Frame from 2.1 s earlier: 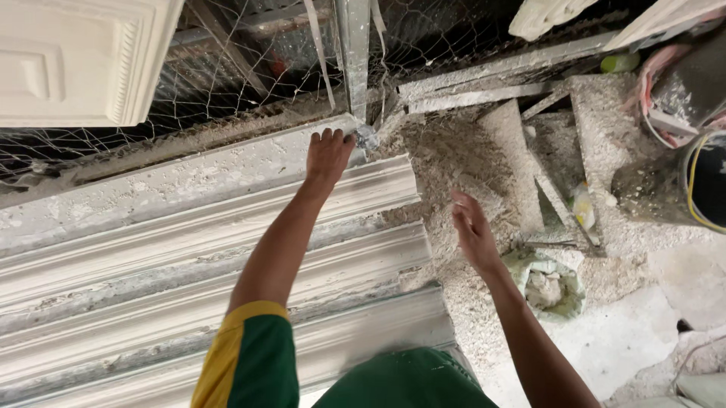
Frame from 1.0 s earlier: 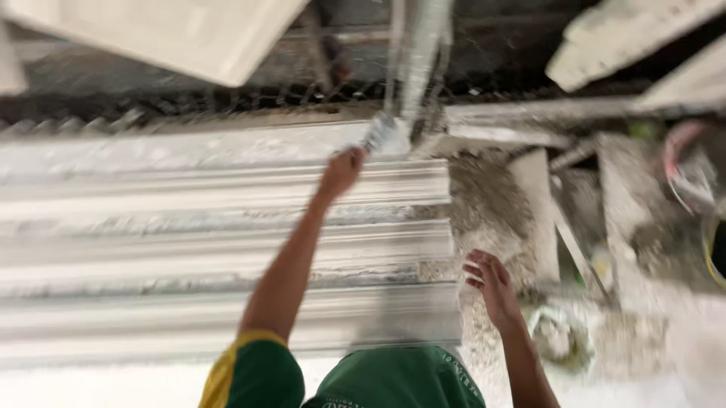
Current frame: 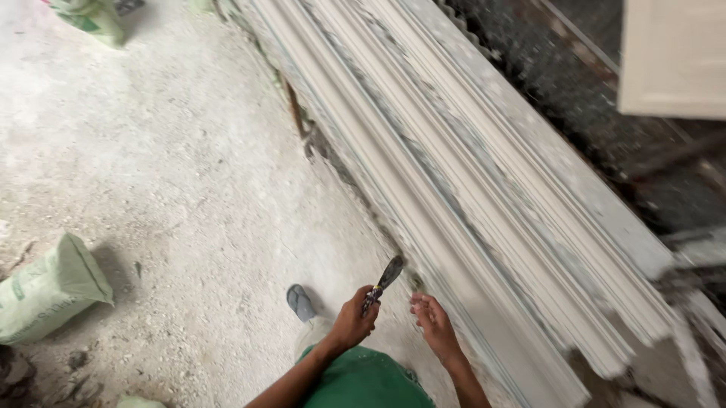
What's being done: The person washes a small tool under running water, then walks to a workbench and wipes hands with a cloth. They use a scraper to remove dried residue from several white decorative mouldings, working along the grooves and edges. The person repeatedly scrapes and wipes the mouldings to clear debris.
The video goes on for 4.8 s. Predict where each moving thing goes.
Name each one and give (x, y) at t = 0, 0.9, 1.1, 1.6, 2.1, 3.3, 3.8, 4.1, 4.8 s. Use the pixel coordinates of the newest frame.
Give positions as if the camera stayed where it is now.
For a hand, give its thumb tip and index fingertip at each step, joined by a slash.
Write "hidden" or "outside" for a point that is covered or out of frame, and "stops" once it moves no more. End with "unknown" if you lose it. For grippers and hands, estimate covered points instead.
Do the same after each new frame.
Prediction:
small metal putty scraper with dark patterned handle: (383, 281) (233, 150) (227, 105) (210, 37) outside outside outside outside outside
left hand: (376, 304)/(374, 289) (238, 149)/(231, 144) (232, 104)/(224, 100) (213, 38)/(208, 34) outside outside outside outside outside
right hand: (417, 303)/(411, 295) (279, 120)/(280, 117) (275, 71)/(277, 67) (256, 12)/(259, 9) outside outside stops

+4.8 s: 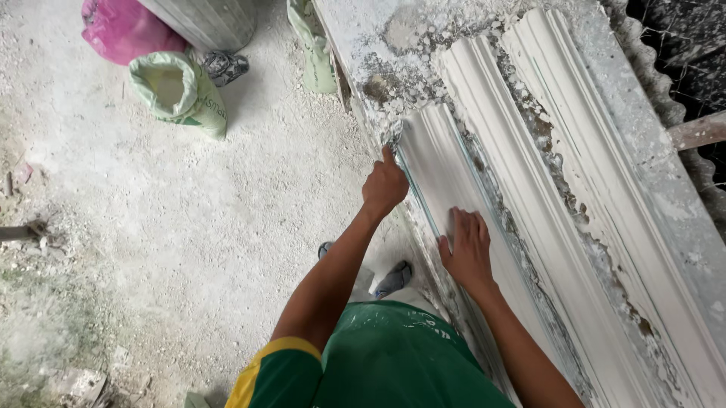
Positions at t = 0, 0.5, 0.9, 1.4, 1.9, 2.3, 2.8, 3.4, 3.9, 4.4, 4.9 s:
small metal putty scraper with dark patterned handle: (391, 145) (333, 124) (338, 125) (379, 191) (405, 236) (392, 202) (406, 240) (412, 259) (454, 355) (444, 334) outside
left hand: (396, 172)/(382, 150) (332, 134)/(332, 137) (333, 130)/(333, 135) (345, 177)/(362, 180) (375, 220)/(385, 224) (368, 188)/(377, 194) (381, 229)/(392, 236) (384, 243)/(395, 252) (431, 338)/(430, 343) (421, 319)/(427, 326) outside
right hand: (441, 239)/(456, 211) (432, 222)/(447, 200) (400, 238)/(419, 227) (370, 296)/(392, 297) (362, 356)/(381, 361) (367, 388)/(385, 392) (366, 361)/(382, 366) (346, 360)/(359, 368) (359, 345)/(371, 353) (342, 392)/(354, 399) outside

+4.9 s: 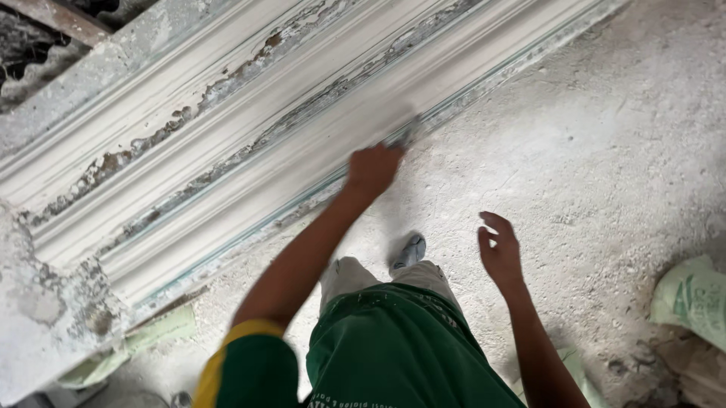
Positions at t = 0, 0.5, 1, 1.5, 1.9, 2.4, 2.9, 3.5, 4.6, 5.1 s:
small metal putty scraper with dark patterned handle: (404, 137) (322, 184) (430, 113) (444, 100) (571, 20) (535, 39) outside outside outside outside
left hand: (389, 160)/(396, 151) (313, 210)/(317, 200) (422, 140)/(428, 133) (437, 125)/(441, 120) (556, 45)/(557, 46) (525, 68)/(525, 60) (592, 22)/(593, 20) outside outside outside
right hand: (479, 230)/(480, 216) (483, 202)/(483, 191) (477, 192)/(479, 179) (501, 186)/(503, 175) (594, 138)/(594, 126) (614, 97)/(610, 86) (684, 54)/(679, 47) outside outside outside

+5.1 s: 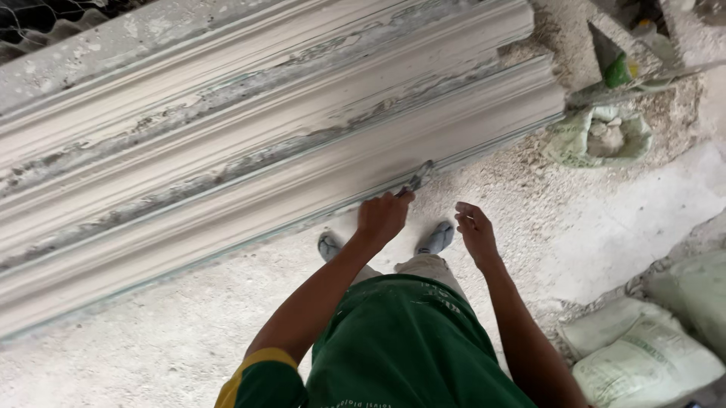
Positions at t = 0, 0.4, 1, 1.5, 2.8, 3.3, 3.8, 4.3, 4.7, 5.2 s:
small metal putty scraper with dark patterned handle: (416, 180) (431, 172) (492, 145) (531, 134) (380, 194) (435, 169) (549, 135) (424, 189) (411, 213) (376, 218)
left hand: (404, 206)/(412, 196) (417, 197)/(422, 190) (476, 173)/(480, 166) (522, 159)/(526, 152) (372, 214)/(362, 204) (424, 188)/(428, 183) (547, 156)/(549, 149) (430, 183)/(437, 189) (413, 217)/(423, 224) (376, 229)/(376, 232)
right hand: (459, 214)/(457, 204) (540, 195)/(535, 186) (543, 169)/(534, 162) (554, 182)/(546, 175) (517, 176)/(507, 173) (517, 197)/(510, 192) (556, 213)/(548, 206) (535, 200)/(526, 196) (515, 181)/(506, 177) (417, 229)/(414, 222)

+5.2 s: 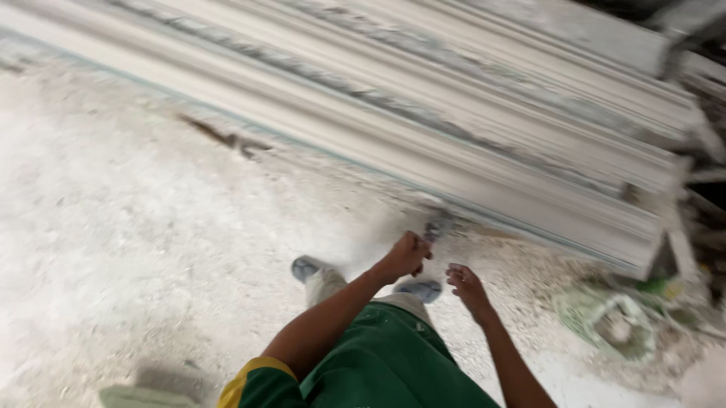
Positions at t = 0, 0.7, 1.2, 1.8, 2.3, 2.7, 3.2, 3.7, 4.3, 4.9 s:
small metal putty scraper with dark patterned handle: (431, 232) (140, 184) outside outside outside outside outside outside outside outside
left hand: (426, 239)/(420, 243) (142, 188)/(160, 194) outside outside outside outside outside outside outside outside
right hand: (448, 268)/(446, 262) (189, 174)/(198, 174) (16, 29)/(22, 33) outside outside outside outside outside outside outside

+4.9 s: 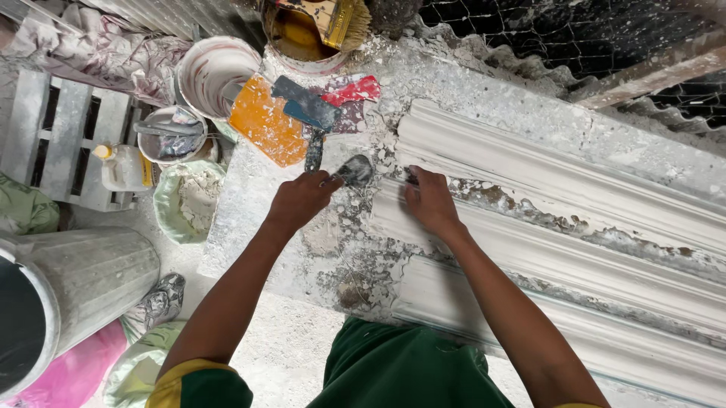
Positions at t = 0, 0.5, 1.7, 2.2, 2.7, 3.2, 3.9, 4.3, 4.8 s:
small metal putty scraper with dark patterned handle: (348, 173) (359, 167) (404, 191) (481, 206) (483, 206) (675, 267) outside outside outside
left hand: (327, 191)/(340, 180) (336, 182)/(349, 173) (386, 202)/(393, 182) (462, 199)/(469, 197) (472, 202)/(482, 197) (661, 258)/(663, 253) outside outside outside
right hand: (407, 189)/(413, 170) (395, 183)/(404, 164) (498, 255)/(507, 243) (522, 301)/(543, 289) (564, 345)/(577, 336) (669, 371)/(678, 361) outside outside outside

